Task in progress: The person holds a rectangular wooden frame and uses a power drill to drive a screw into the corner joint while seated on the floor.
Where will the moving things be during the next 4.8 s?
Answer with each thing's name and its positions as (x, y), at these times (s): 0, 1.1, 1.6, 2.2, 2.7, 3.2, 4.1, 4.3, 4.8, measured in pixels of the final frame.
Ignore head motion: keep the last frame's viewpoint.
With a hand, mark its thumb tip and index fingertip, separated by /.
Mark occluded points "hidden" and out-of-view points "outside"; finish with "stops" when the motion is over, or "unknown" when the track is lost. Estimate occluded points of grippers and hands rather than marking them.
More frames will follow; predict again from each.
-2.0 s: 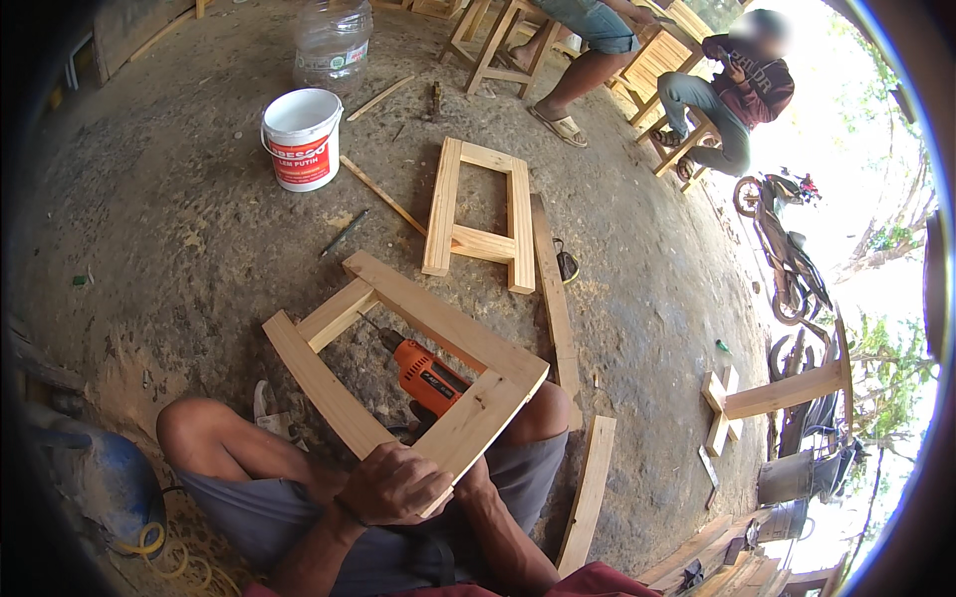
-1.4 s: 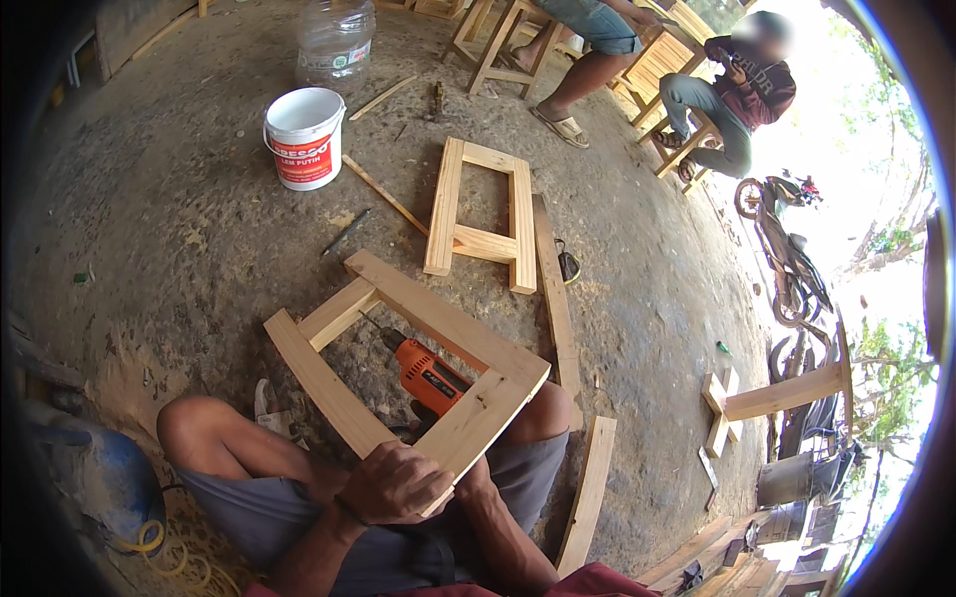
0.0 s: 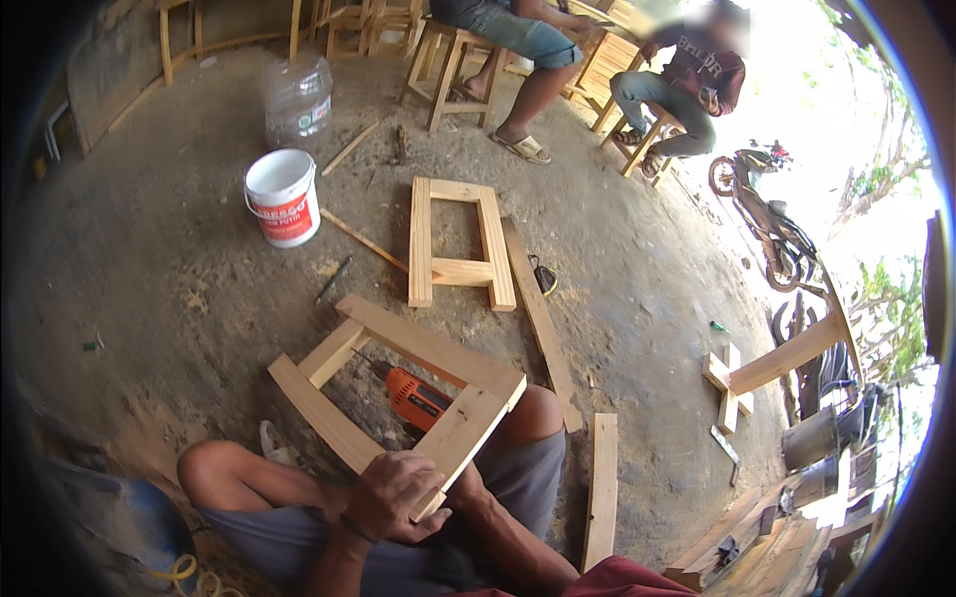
rectangular wooden frame: (400, 400) (383, 401) stops
left hand: (448, 513)/(439, 476) (335, 366)/(317, 336) stops

